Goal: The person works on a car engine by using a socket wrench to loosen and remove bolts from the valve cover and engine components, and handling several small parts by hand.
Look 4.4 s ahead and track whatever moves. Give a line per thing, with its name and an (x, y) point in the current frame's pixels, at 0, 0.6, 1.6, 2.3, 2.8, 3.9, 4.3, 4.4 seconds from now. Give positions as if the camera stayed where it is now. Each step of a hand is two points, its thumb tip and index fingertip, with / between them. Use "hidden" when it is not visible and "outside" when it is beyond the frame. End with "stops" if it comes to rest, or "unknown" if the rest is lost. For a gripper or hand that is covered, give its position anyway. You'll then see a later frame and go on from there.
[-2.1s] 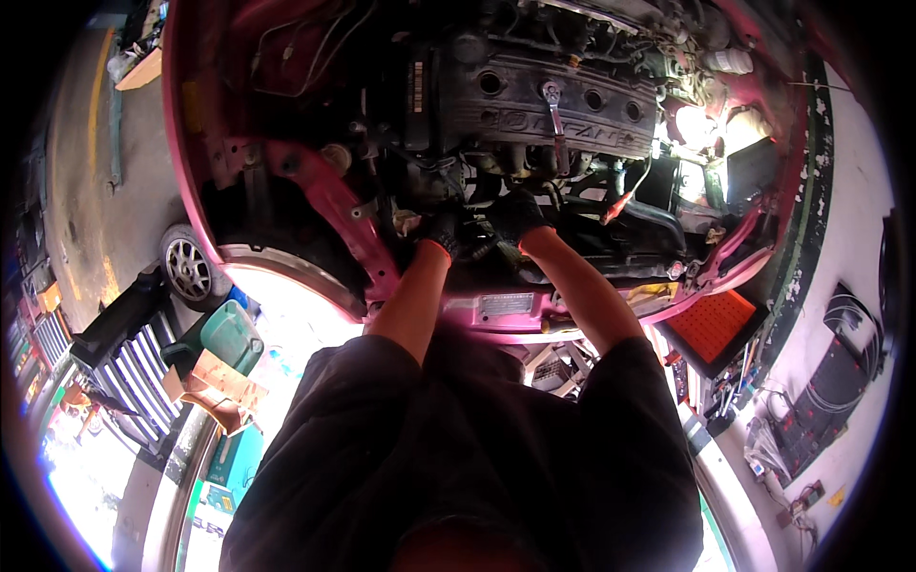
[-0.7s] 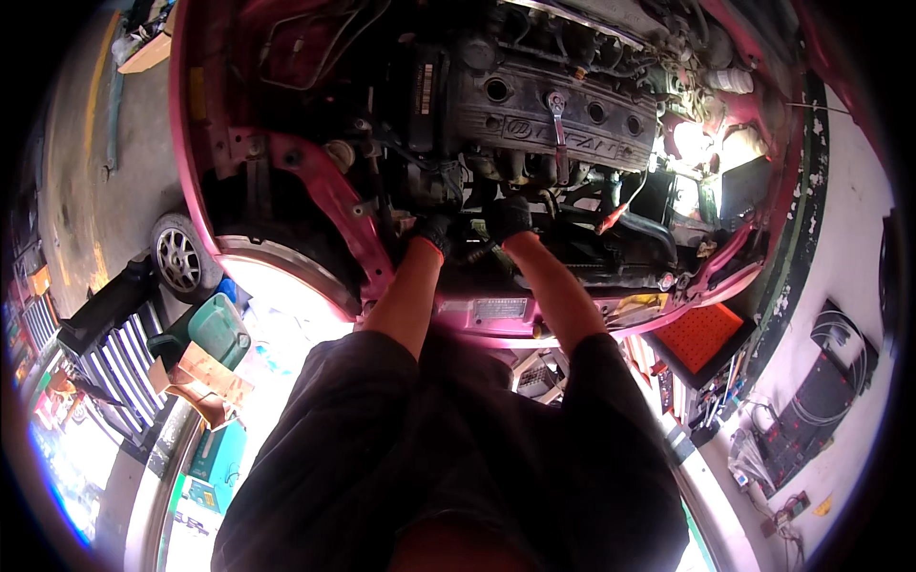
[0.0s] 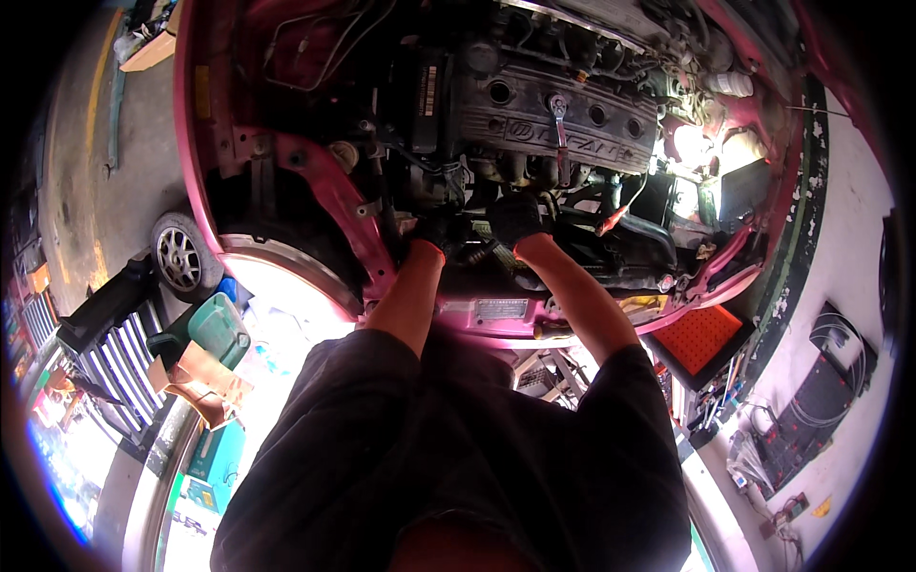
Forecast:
right hand: (491, 209)/(490, 204) (465, 208)/(463, 199) (473, 216)/(474, 206) (492, 210)/(490, 202) (494, 212)/(493, 205) (489, 213)/(490, 194) (479, 219)/(480, 199) (470, 215)/(474, 198)

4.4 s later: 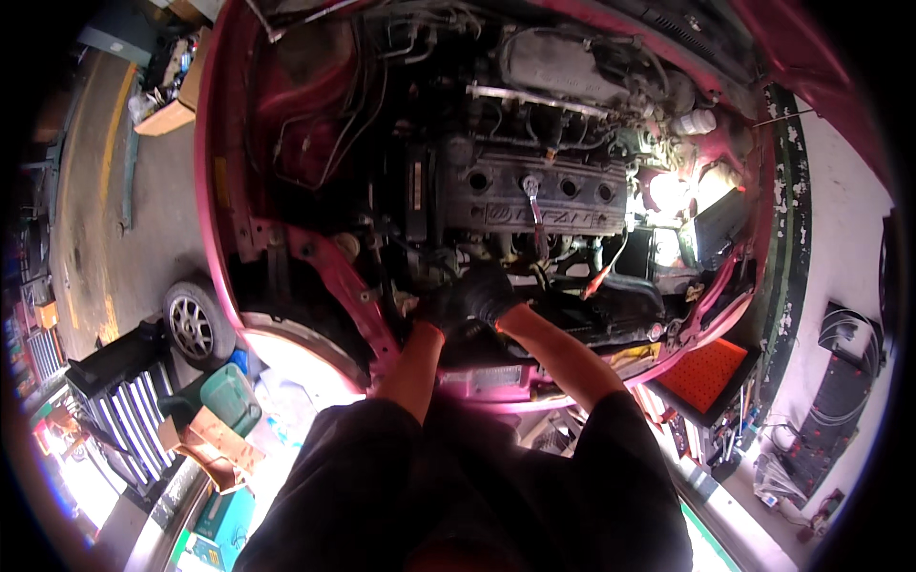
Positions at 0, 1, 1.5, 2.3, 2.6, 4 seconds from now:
left hand: (452, 281)/(465, 279) (447, 277)/(455, 278) (470, 304)/(476, 288) (439, 280)/(456, 274) (440, 284)/(454, 279) (446, 280)/(452, 281)
right hand: (461, 292)/(464, 276) (467, 279)/(477, 260) (461, 293)/(461, 270) (468, 285)/(464, 267) (475, 280)/(478, 262) (476, 280)/(473, 260)

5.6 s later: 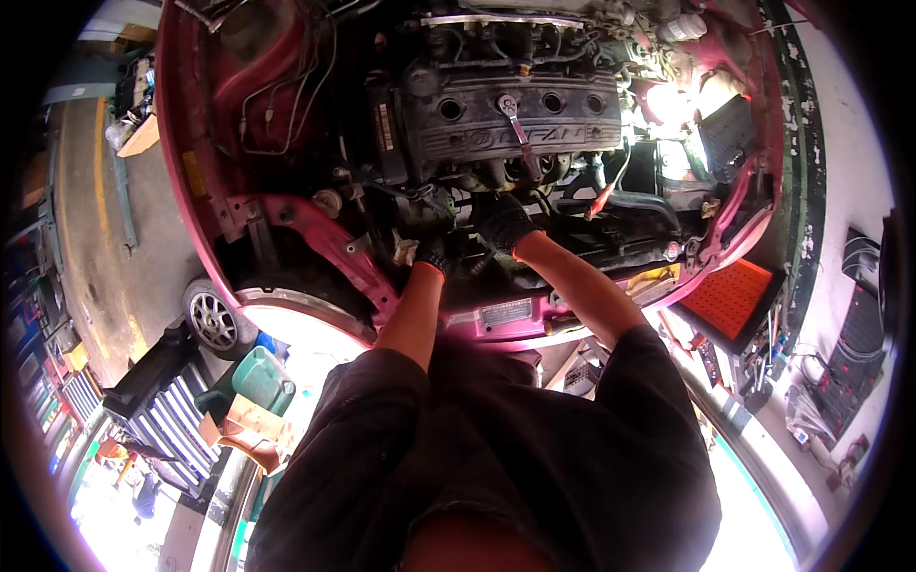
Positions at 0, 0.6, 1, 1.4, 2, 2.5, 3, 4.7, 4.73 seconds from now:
left hand: (449, 223)/(454, 219) (448, 221)/(454, 220) (449, 216)/(453, 221) (449, 218)/(452, 221) (458, 221)/(470, 219) (451, 215)/(458, 215) (454, 220)/(460, 222) (471, 220)/(477, 211) (472, 222)/(479, 213)
right hand: (479, 221)/(476, 208) (482, 210)/(480, 202) (470, 220)/(439, 199) (472, 220)/(457, 206) (494, 219)/(486, 208) (470, 216)/(438, 195) (479, 226)/(480, 217) (451, 227)/(455, 222) (451, 226)/(455, 221)

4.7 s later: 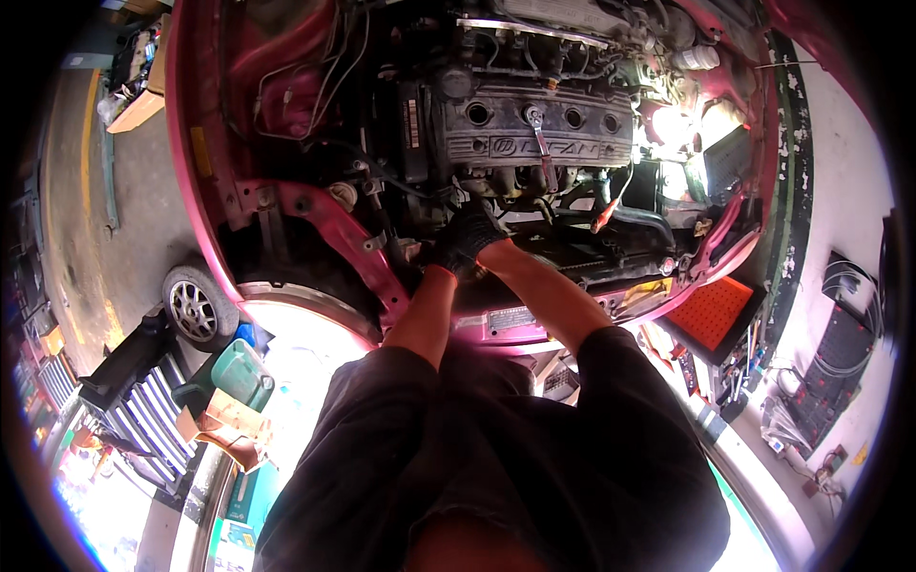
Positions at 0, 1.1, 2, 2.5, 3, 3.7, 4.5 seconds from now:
metal socket wrench: hidden hidden (449, 187) (496, 200) (550, 217) (520, 219) (416, 276)
black wiring cable: (396, 182) (396, 182) (396, 182) (387, 183) (387, 173) (415, 167) hidden
left hand: (474, 226)/(481, 217) (470, 217)/(469, 215) (436, 172)/(405, 170) (378, 181)/(370, 176) (346, 149)/(334, 142) (451, 231)/(465, 234) (423, 250)/(434, 251)
right hand: (452, 229)/(455, 223) (455, 232)/(461, 225) (427, 205)/(427, 191) (478, 202)/(474, 194) (532, 223)/(527, 219) (496, 232)/(495, 227) (471, 268)/(468, 262)

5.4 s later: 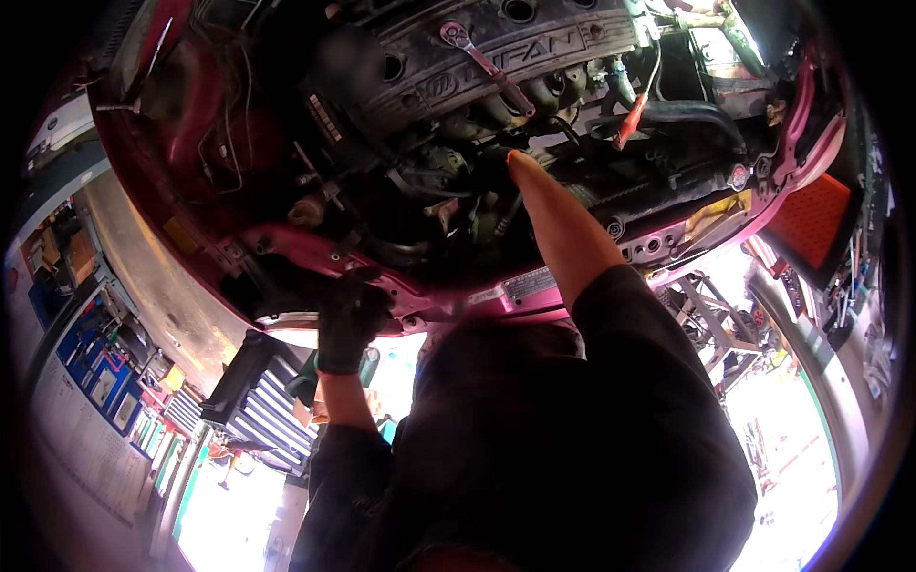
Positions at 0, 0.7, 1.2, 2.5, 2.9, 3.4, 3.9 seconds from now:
metal socket wrench: hidden hidden hidden (353, 308) (508, 341) (500, 183) (401, 34)
left hand: (376, 299)/(381, 280) (306, 336)/(309, 337) (303, 331)/(309, 333) (373, 306)/(381, 291) (496, 321)/(498, 297) (295, 97)/(300, 81) (324, 53)/(328, 52)
right hand: (483, 180)/(485, 174) (484, 187)/(486, 180) (478, 183)/(482, 178) (451, 327)/(427, 291) (503, 367)/(495, 356) (488, 201)/(481, 202) (379, 59)/(398, 50)

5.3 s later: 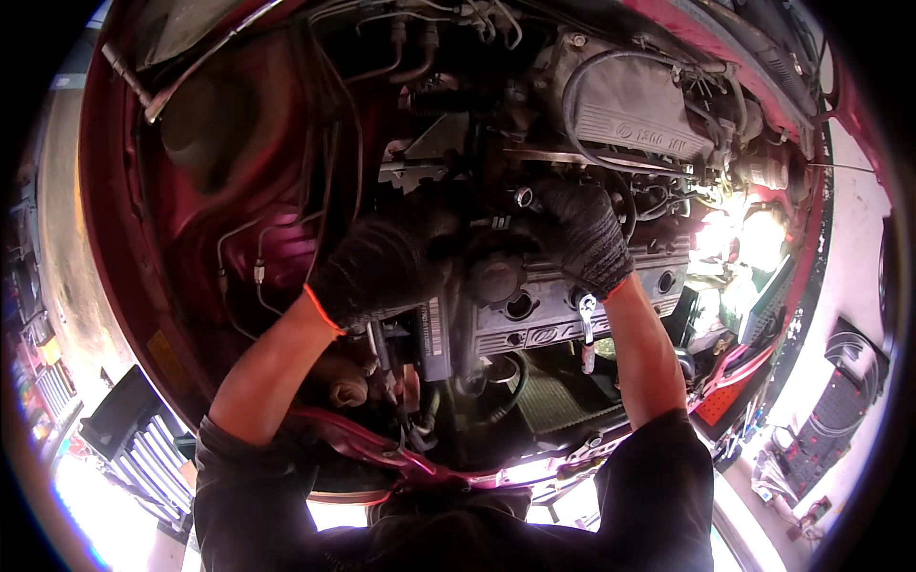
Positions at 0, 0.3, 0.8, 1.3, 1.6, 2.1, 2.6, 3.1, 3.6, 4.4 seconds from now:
metal socket wrench: (525, 197) (536, 202) (501, 198) (500, 199) (490, 180) (483, 256) (476, 317) (470, 363) (485, 408) (454, 377)
left hand: (446, 256)/(466, 224) (417, 247)/(440, 230) (412, 233)/(412, 227) (424, 194)/(421, 187) (426, 189)/(421, 182) (462, 201)/(455, 190) (473, 208)/(463, 196) (428, 203)/(414, 198) (383, 148)/(390, 135) (448, 198)/(447, 180)
right hand: (516, 219)/(518, 190) (516, 223)/(522, 195) (505, 221)/(505, 184) (488, 217)/(503, 185) (479, 197)/(498, 164) (493, 194)/(501, 165) (576, 269)/(580, 237) (452, 375)/(452, 362) (466, 391)/(468, 378) (439, 382)/(439, 370)

